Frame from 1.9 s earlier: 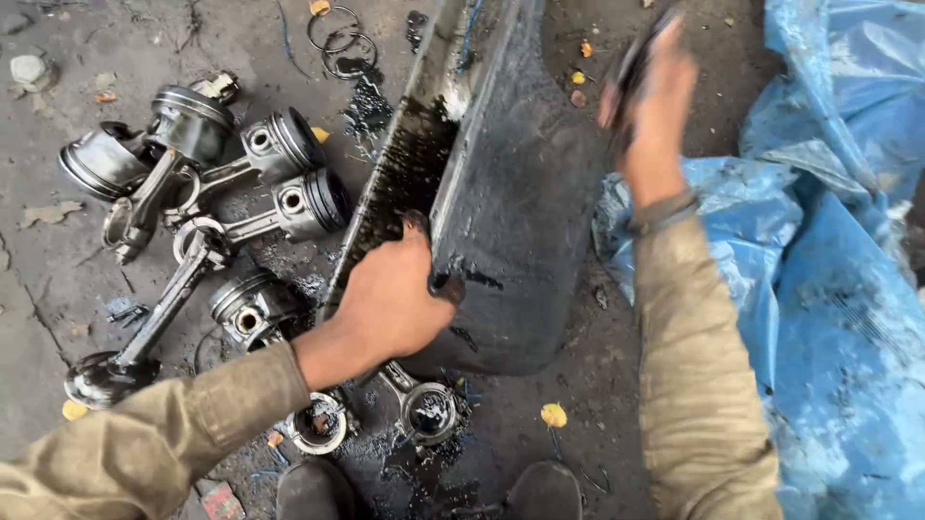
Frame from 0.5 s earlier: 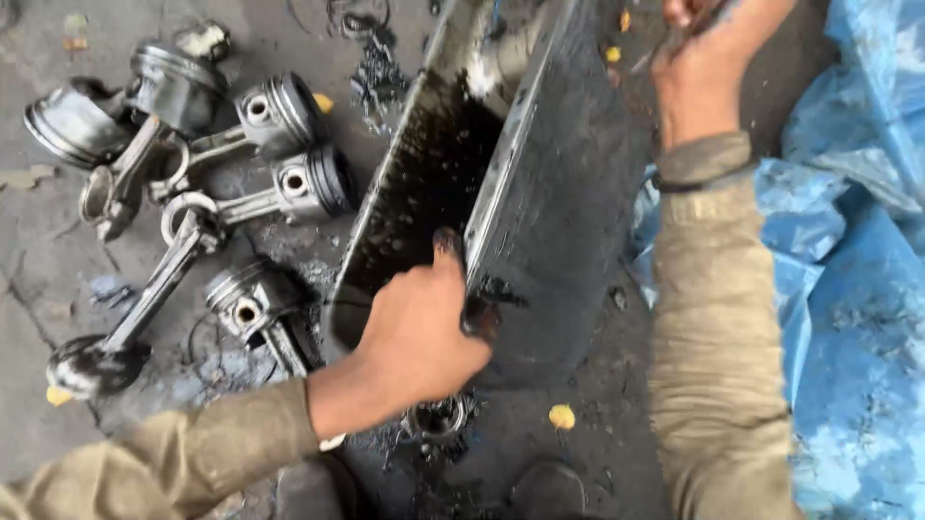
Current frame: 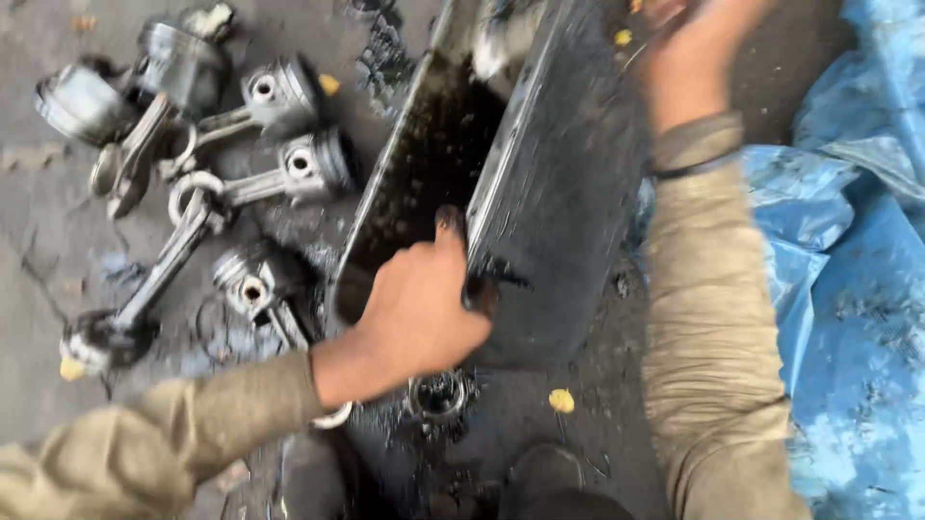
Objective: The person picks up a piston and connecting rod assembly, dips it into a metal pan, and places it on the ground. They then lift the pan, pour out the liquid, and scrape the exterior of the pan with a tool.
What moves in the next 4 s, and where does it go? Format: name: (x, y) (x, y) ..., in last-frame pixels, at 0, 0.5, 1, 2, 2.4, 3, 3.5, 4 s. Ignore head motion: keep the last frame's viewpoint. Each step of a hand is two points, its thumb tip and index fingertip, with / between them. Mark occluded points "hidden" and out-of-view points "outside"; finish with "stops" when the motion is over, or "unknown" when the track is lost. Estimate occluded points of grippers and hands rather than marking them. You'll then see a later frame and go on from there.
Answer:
dark metal oil pan: (506, 173) (508, 179) (512, 179) (514, 192) (508, 179) (506, 173) (500, 181) (494, 195)
thin metal scraper tool: (673, 20) (638, 20) (665, 16) (699, 13) (645, 8) (643, 32) outside outside
left hand: (482, 303)/(440, 251) (482, 307)/(431, 238) (481, 312)/(430, 245) (485, 310)/(431, 230) (482, 309)/(434, 255) (480, 313)/(436, 273) (487, 322)/(432, 240) (478, 324)/(429, 250)
right hand: outside/(658, 9) outside/(645, 9) outside/(670, 15) outside outside outside/(665, 32) outside outside/(637, 4)

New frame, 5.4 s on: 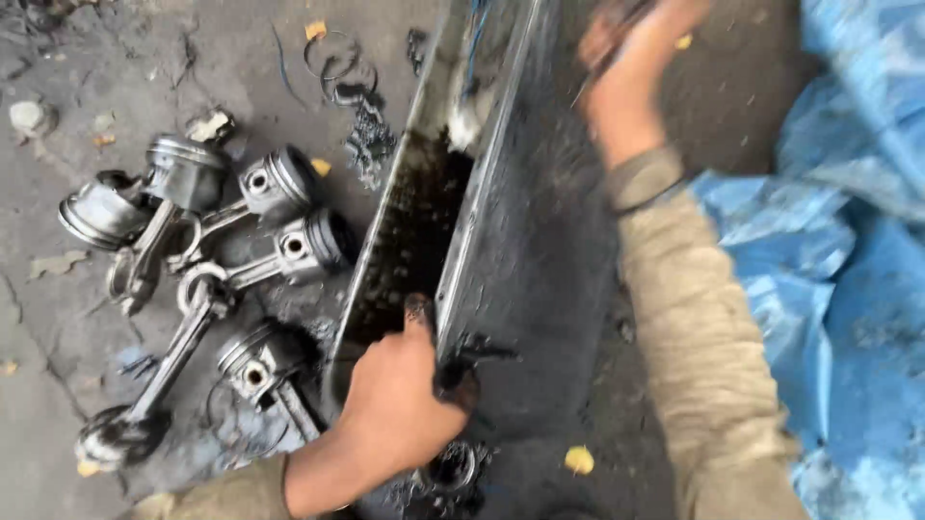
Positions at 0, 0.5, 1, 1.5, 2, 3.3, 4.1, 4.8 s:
dark metal oil pan: (480, 238) (476, 229) (465, 222) (472, 221) (462, 227) (467, 223) (482, 221) (470, 239)
thin metal scraper tool: (624, 23) outside (651, 1) (648, 1) (582, 19) (613, 2) (668, 31) (637, 26)
left hand: (462, 369)/(404, 279) (462, 377)/(402, 289) (459, 371)/(403, 302) (464, 370)/(407, 311) (461, 372)/(398, 286) (454, 382)/(409, 302) (468, 383)/(424, 305) (467, 387)/(429, 304)
right hand: outside outside outside/(661, 2) outside/(647, 3) outside/(601, 25) outside/(622, 5) (720, 4)/(663, 20) outside

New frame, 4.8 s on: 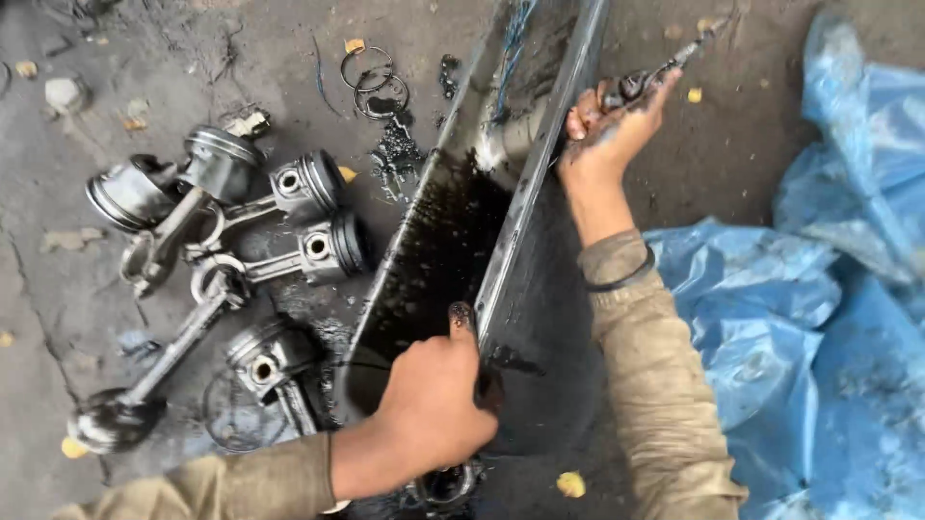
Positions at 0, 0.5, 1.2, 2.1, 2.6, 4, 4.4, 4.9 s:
dark metal oil pan: (491, 253) (487, 248) (488, 238) (504, 255) (515, 283) (503, 241) (474, 173) (493, 187)
thin metal scraper tool: (643, 82) (641, 109) (628, 178) (623, 262) (595, 461) (543, 274) (590, 112) (596, 115)
left hand: (481, 388)/(448, 310) (481, 389)/(443, 295) (483, 369)/(433, 284) (464, 333)/(439, 273) (463, 329)/(439, 277) (412, 245)/(398, 227) (436, 313)/(414, 250) (433, 326)/(414, 292)
right hand: (684, 62)/(642, 58) (705, 78)/(656, 100) (641, 193)/(597, 177) (673, 265)/(625, 264) (600, 468)/(583, 463) (533, 279)/(549, 270) (575, 118)/(595, 126) (586, 119)/(607, 128)

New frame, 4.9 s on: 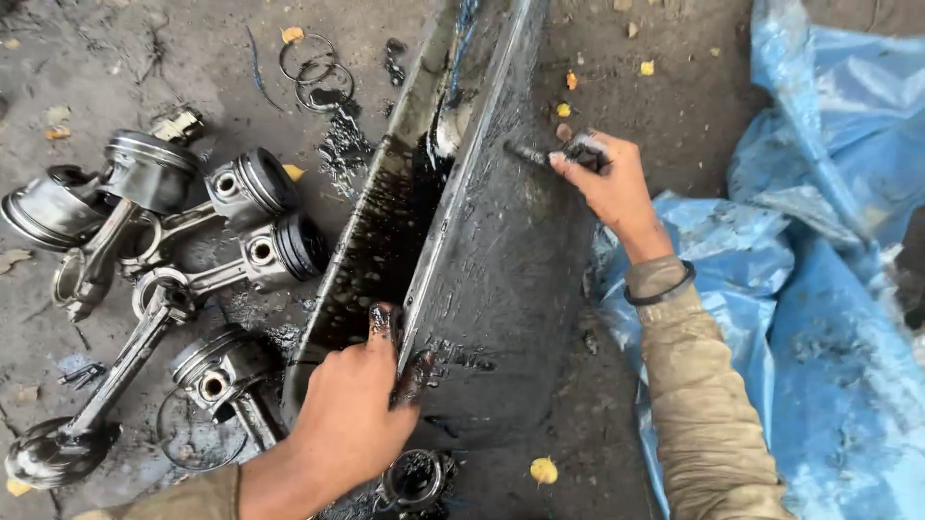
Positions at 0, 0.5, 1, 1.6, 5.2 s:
dark metal oil pan: (462, 246) (481, 245) (497, 230) (517, 259) (590, 213)
thin metal scraper tool: (567, 156) (598, 128) (620, 188) (702, 142) (715, 167)
left hand: (404, 404)/(382, 365) (408, 419)/(387, 369) (424, 388)/(389, 326) (466, 371)/(435, 318) (487, 304)/(450, 277)
right hand: (557, 161)/(578, 169) (585, 116)/(597, 137) (620, 175)/(630, 187) (696, 130)/(725, 141) (702, 155)/(719, 146)

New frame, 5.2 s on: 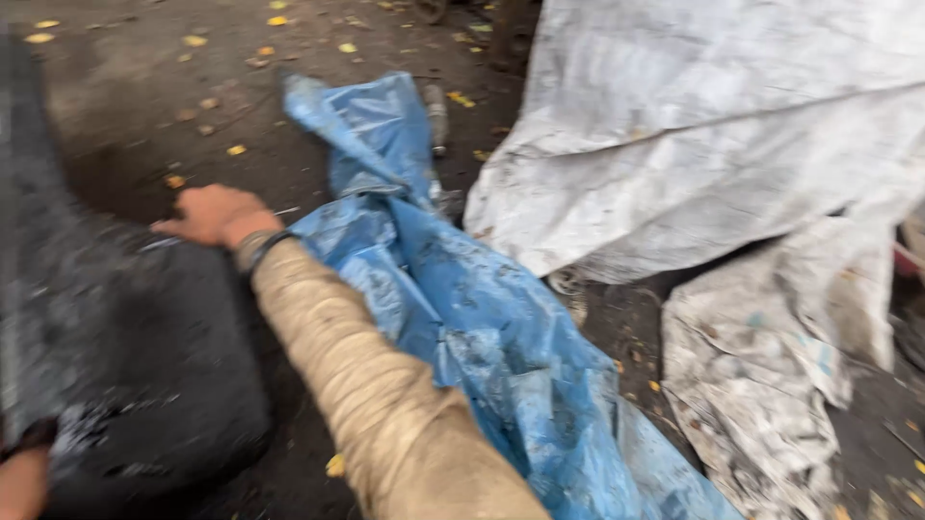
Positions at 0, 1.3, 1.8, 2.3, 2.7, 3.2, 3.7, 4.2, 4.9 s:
dark metal oil pan: (108, 311) (60, 395) (75, 386) (75, 381) (75, 391) (62, 403) (52, 416) (60, 423) (69, 419)
thin metal scraper tool: (181, 231) (108, 289) (200, 261) (159, 279) (160, 286) (162, 289) (168, 294) (178, 300) outside
left hand: (67, 429)/(19, 442) (13, 513)/outside (51, 478)/outside (26, 492)/outside (21, 491)/outside outside outside outside outside
right hand: (150, 232)/(180, 219) (84, 291)/(124, 262) (190, 271)/(217, 244) (150, 288)/(166, 253) (153, 295)/(172, 256) (155, 299)/(170, 262) (161, 301)/(175, 265) (173, 304)/(192, 277) outside

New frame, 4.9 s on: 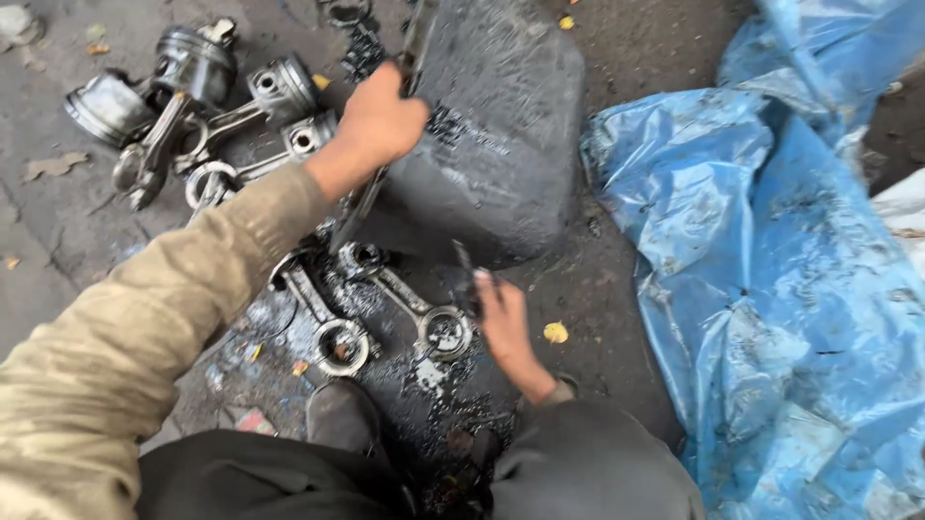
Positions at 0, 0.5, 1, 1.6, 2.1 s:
dark metal oil pan: (477, 123) (469, 100) (453, 44) (450, 89) (432, 119)
thin metal scraper tool: (471, 282) (570, 298) (614, 247) (502, 288) (501, 259)
left hand: (414, 101)/(403, 75) (415, 96)/(401, 82) (394, 87)/(392, 70) (366, 108)/(344, 93) (355, 115)/(328, 106)
right hand: (484, 274)/(473, 291) (566, 277)/(552, 293) (599, 241)/(602, 282) (526, 269)/(503, 279) (493, 253)/(493, 249)

